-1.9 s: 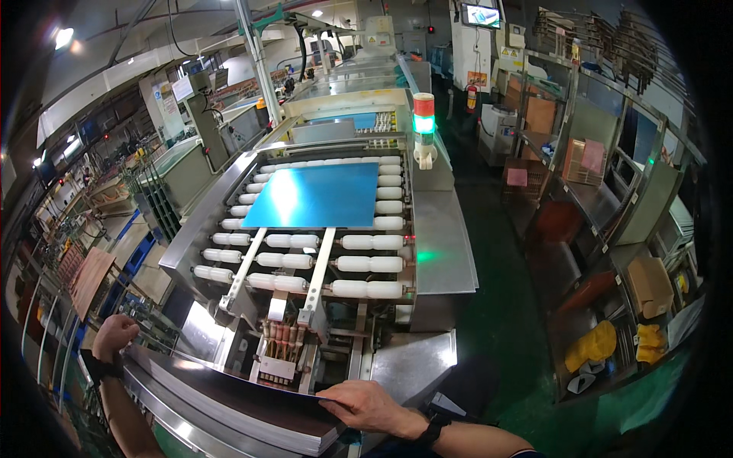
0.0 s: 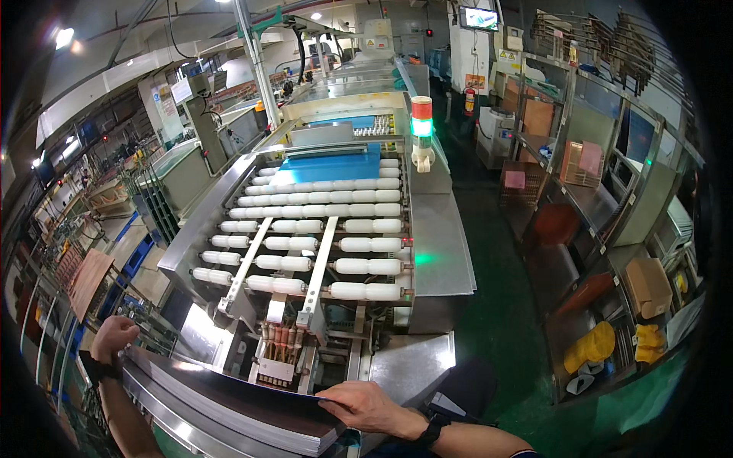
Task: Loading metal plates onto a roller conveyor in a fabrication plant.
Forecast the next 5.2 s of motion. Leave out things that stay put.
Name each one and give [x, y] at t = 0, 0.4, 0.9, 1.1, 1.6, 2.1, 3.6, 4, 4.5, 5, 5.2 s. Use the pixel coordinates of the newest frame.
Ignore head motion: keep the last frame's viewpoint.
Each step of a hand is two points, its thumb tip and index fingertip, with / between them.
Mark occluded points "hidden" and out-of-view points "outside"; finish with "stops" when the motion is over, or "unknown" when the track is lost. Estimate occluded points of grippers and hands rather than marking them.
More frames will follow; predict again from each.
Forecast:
blue and copper metal plate: [218, 382] [217, 383] [217, 381] [217, 381] [218, 381] [218, 383] [225, 375] [226, 372] [263, 315] [274, 294] [274, 294]
left hand: [134, 333]/[132, 332] [136, 337]/[132, 329] [136, 336]/[131, 328] [136, 337]/[132, 327] [135, 334]/[130, 323] [135, 334]/[129, 322] [139, 326]/[135, 317] [137, 327]/[131, 311] [134, 332]/[130, 333] stops
right hand: [322, 406]/[319, 396] [321, 408]/[319, 399] [322, 407]/[319, 397] [322, 407]/[319, 398] [323, 408]/[319, 399] [323, 410]/[320, 401] [330, 410]/[326, 399] [327, 400]/[328, 395] [346, 337]/[350, 327] [318, 436]/[313, 428] [318, 438]/[312, 430]

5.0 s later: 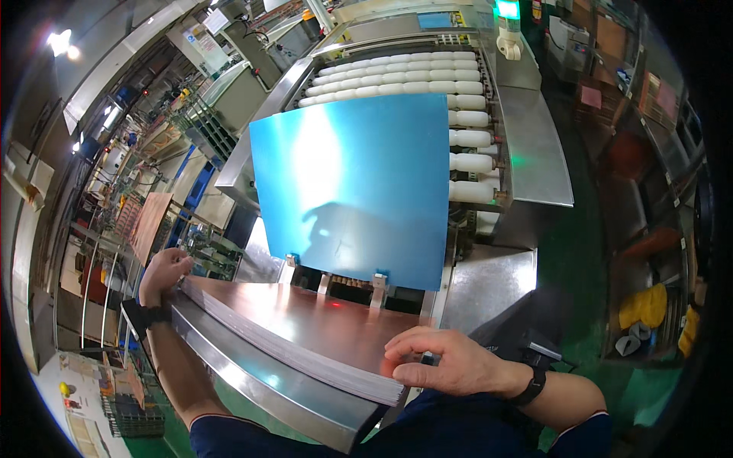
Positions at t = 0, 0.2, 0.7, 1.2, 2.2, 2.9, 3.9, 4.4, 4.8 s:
right hand: [397, 377]/[390, 363] [397, 379]/[389, 366] [402, 365]/[396, 347] [407, 385]/[387, 358] [413, 367]/[401, 346] [385, 370]/[382, 359] [394, 309]/[386, 301] [409, 382]/[389, 340] [408, 372]/[389, 345]

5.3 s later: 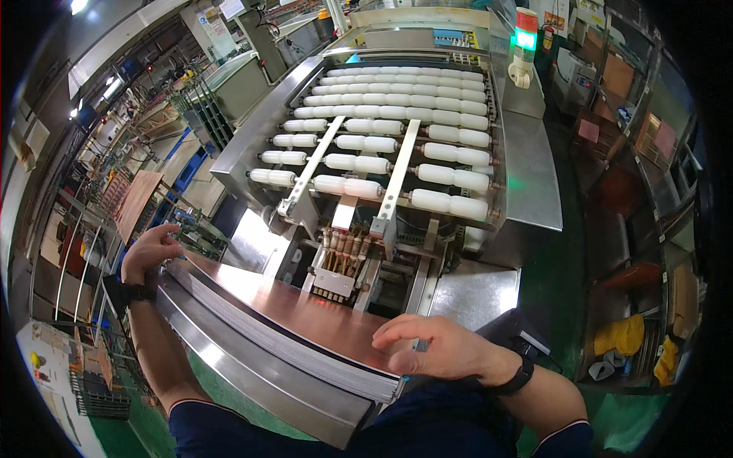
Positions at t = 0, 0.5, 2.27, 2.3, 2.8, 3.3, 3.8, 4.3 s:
blue and copper metal plate: [286, 310] [278, 308] [286, 299] [287, 298] [291, 297] [307, 263] [456, 37] [456, 37]
left hand: [180, 252]/[178, 230] [180, 252]/[179, 229] [187, 243]/[184, 243] [187, 241]/[184, 241] [187, 240]/[186, 231] [176, 232]/[168, 213] [179, 243]/[174, 244] [178, 248]/[179, 229]
right hand: [388, 366]/[378, 347] [380, 355]/[370, 349] [410, 351]/[405, 333] [410, 350]/[405, 332] [413, 349]/[407, 336] [432, 282]/[434, 272] [389, 370]/[385, 348] [388, 367]/[382, 346]

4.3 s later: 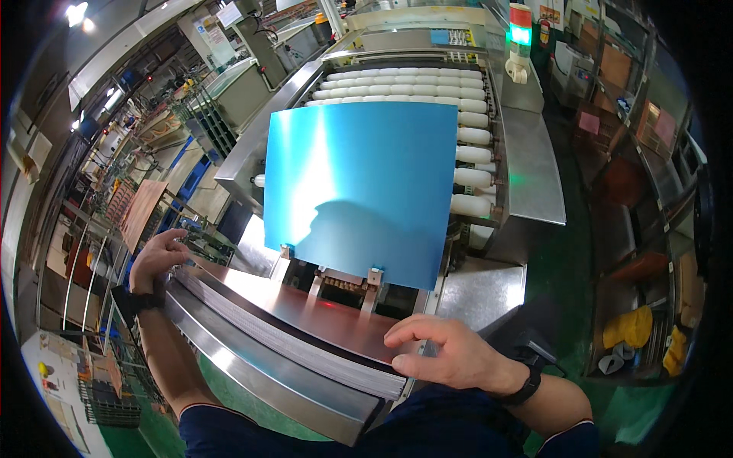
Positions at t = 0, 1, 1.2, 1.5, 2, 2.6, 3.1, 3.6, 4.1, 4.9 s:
left hand: [185, 253]/[186, 235] [186, 252]/[179, 248] [189, 251]/[182, 254] [187, 254]/[182, 258] [186, 253]/[183, 256] stops
right hand: [397, 364]/[391, 344] [400, 331]/[395, 318] [401, 329]/[396, 315] [399, 329]/[398, 320] [400, 331]/[396, 321] [401, 340]/[397, 329] [398, 345]/[395, 335] [397, 344]/[394, 335] [396, 340]/[394, 331] [402, 342]/[402, 334]

